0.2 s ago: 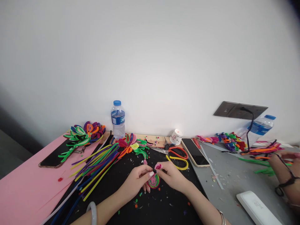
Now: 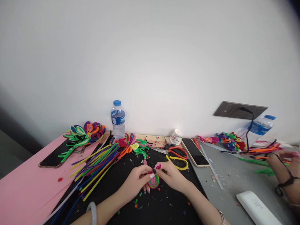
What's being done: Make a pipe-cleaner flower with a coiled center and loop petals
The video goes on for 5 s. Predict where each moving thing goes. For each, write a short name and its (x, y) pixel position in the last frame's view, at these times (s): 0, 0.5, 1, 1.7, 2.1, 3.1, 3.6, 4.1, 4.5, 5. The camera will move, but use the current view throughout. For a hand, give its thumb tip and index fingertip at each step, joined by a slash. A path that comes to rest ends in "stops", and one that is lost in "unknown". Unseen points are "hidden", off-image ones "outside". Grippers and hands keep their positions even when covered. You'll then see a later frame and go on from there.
pink and green coiled pipe-cleaner flower: (153, 180) (153, 180) (153, 180) (153, 181) (154, 179) (150, 165) stops
pink hot glue gun: hidden hidden hidden (227, 171) (227, 171) (218, 152) (215, 145) (171, 163) stops
left hand: (155, 174)/(155, 175) (155, 173)/(155, 177) (154, 172)/(155, 176) (155, 173)/(154, 177) (155, 174)/(155, 175) (149, 164)/(148, 161) (150, 164)/(147, 161) (150, 166)/(149, 161) stops

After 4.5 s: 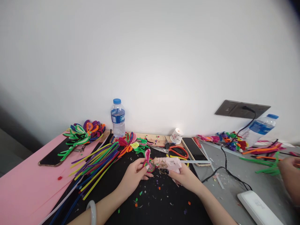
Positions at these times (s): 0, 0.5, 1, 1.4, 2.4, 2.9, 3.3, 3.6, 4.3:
pink and green coiled pipe-cleaner flower: (150, 164) (149, 164) (149, 165) (147, 161) (146, 162) (145, 165) (139, 158) (140, 158) (144, 161)
pink hot glue gun: (171, 164) (171, 164) (171, 165) (177, 158) (205, 157) (221, 157) stops
green and pink pipe-cleaner loop petal: hidden hidden hidden hidden hidden hidden (145, 148) (154, 146) (160, 151)
left hand: (151, 166)/(150, 161) (150, 166)/(150, 161) (150, 166)/(151, 162) (147, 161)/(146, 157) (146, 161)/(146, 160) (145, 162)/(146, 164) (138, 157)/(139, 155) (139, 157)/(140, 155) (143, 160)/(144, 157)
right hand: (168, 172)/(167, 168) (168, 172)/(166, 168) (169, 173)/(169, 173) (174, 164)/(175, 166) unknown

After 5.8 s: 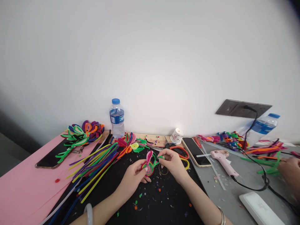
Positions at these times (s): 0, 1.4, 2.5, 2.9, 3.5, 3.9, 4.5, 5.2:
pink and green coiled pipe-cleaner flower: (148, 169) (148, 169) (145, 164) (144, 161) (146, 166) stops
pink hot glue gun: (223, 158) (223, 158) hidden hidden (169, 165) (169, 165) (168, 165) (177, 159)
green and pink pipe-cleaner loop petal: (154, 160) (153, 160) (148, 155) (146, 152) (149, 156) (150, 156) (149, 156) (147, 155)
left hand: (149, 168)/(150, 162) (151, 167)/(151, 165) (146, 160)/(146, 161) (145, 159)/(142, 160) (148, 162)/(145, 163) stops
right hand: (158, 160)/(159, 158) (157, 163)/(157, 166) unknown

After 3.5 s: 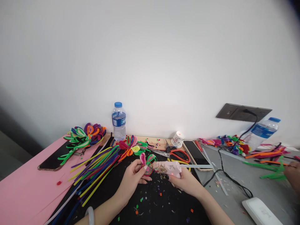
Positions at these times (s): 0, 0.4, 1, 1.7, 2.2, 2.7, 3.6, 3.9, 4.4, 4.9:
pink and green coiled pipe-cleaner flower: (147, 169) (148, 169) (147, 169) (146, 167) (145, 165) (140, 162) (142, 163) (146, 168) (148, 171) (149, 172)
pink hot glue gun: (171, 168) (170, 168) (170, 168) (178, 162) (215, 150) (217, 153) (221, 160) stops
green and pink pipe-cleaner loop petal: (150, 159) (151, 159) (151, 159) (148, 157) (147, 155) (141, 152) (144, 154) (149, 159) (150, 161) (151, 162)
green pipe-cleaner loop petal: (155, 161) (155, 161) (155, 161) (155, 161) (155, 161) (155, 161) (161, 159) (158, 162) (158, 164) (158, 165)
left hand: (149, 165)/(146, 166) (149, 165)/(146, 166) (150, 165)/(146, 166) (148, 164)/(144, 165) (145, 162)/(143, 163) (140, 159)/(139, 158) (142, 161)/(141, 161) (147, 165)/(145, 166) (149, 167)/(148, 166) (150, 168)/(148, 167)
right hand: (170, 177)/(167, 174) (169, 177)/(167, 176) (169, 177)/(166, 175) (176, 168)/(175, 165) (214, 156)/(216, 157) unknown

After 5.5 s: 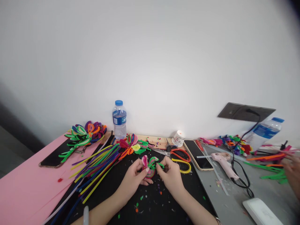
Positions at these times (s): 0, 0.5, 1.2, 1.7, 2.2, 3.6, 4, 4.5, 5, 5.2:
pink and green coiled pipe-cleaner flower: (150, 171) (148, 169) (149, 170) (146, 166) (146, 165) (147, 164) (147, 164) (146, 164) (144, 162) (144, 159)
pink hot glue gun: (223, 161) (223, 161) (223, 161) (223, 161) hidden (171, 165) (170, 166) (170, 166) (174, 165) (187, 154)
green and pink pipe-cleaner loop petal: (152, 161) (151, 160) (152, 160) (147, 155) (147, 154) (148, 154) (149, 154) (149, 154) (147, 152) (144, 149)
green pipe-cleaner loop petal: (159, 165) (159, 164) (159, 164) (153, 160) (153, 159) (156, 156) (156, 157) (156, 157) (154, 155) (152, 153)
left hand: (152, 167)/(149, 167) (150, 166)/(148, 166) (152, 167)/(150, 167) (146, 162)/(145, 164) (147, 161)/(146, 161) (149, 164)/(146, 158) (149, 164)/(146, 158) (149, 164)/(147, 158) (147, 162)/(145, 156) (145, 160)/(142, 155)
right hand: (158, 164)/(164, 170) (156, 165)/(156, 169) (156, 166)/(156, 169) (188, 150)/(185, 152) unknown

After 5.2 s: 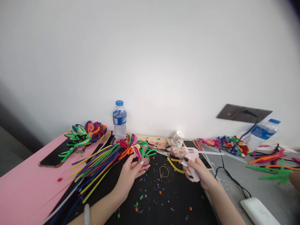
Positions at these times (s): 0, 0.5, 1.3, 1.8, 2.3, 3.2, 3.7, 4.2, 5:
pink and green coiled pipe-cleaner flower: (143, 159) (143, 159) (144, 172) (144, 173) (142, 171) (144, 174) (145, 176) (145, 176) (142, 175)
pink hot glue gun: (186, 154) (213, 150) (219, 159) stops
green and pink pipe-cleaner loop petal: (144, 149) (144, 149) (146, 160) (143, 161) (141, 159) (143, 164) (145, 165) (146, 165) (142, 166)
green pipe-cleaner loop petal: (151, 153) (151, 153) (153, 165) (152, 164) (150, 161) (152, 163) (154, 165) (155, 167) (152, 167)
green and pink pipe-cleaner loop petal: hidden hidden (143, 143) (144, 142) (163, 156) (156, 172) (155, 171) (154, 172) (153, 174)
left hand: (145, 160)/(142, 155) (144, 160)/(142, 156) (145, 170)/(144, 166) (146, 171)/(141, 167) (145, 168)/(140, 165) (147, 171)/(143, 166) (148, 173)/(148, 170) (149, 177)/(147, 172) (149, 173)/(144, 172)
right hand: (186, 159)/(182, 162) (213, 156)/(216, 154) (179, 146)/(175, 146) (150, 146)/(148, 148) (169, 155)/(163, 154) (157, 170)/(163, 172) (158, 171)/(164, 175) (157, 173)/(164, 177) (156, 181)/(159, 176)

